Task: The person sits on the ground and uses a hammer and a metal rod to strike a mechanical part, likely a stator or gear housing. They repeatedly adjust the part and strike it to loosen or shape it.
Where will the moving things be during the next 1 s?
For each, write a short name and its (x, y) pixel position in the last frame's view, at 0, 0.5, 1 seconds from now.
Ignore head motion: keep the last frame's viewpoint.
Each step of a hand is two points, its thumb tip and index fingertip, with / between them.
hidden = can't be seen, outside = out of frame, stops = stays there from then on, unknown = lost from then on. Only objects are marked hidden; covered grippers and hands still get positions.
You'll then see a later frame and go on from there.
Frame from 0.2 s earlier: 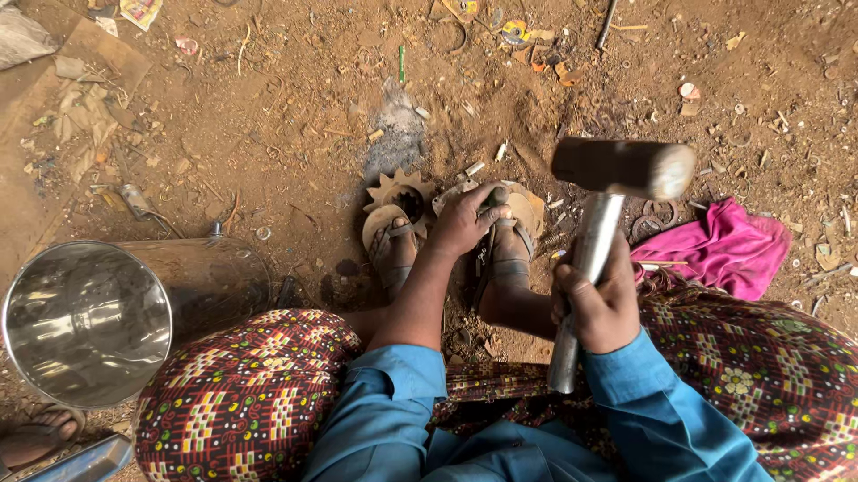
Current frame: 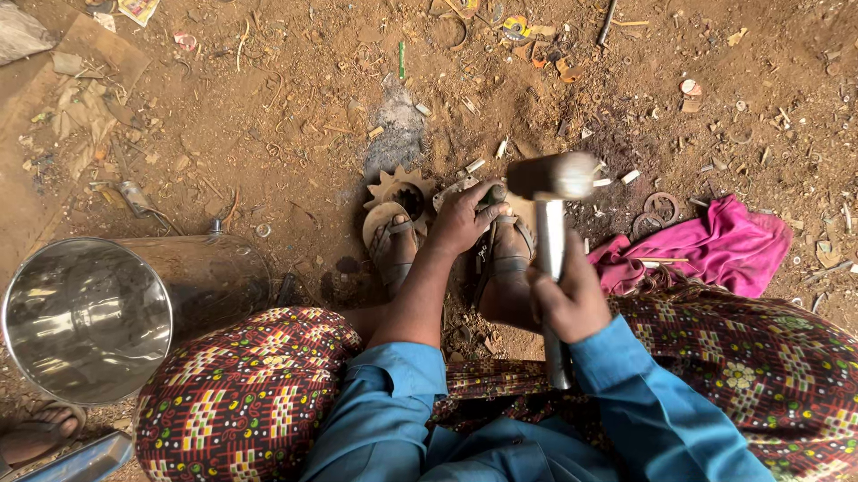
sledge hammer with steel handle: (550, 208) (524, 221) (629, 228)
left hand: (505, 209)/(498, 179) (500, 211)/(499, 181) (521, 203)/(513, 188)
right hand: (535, 276)/(544, 238) (526, 276)/(536, 231) (624, 271)/(611, 265)

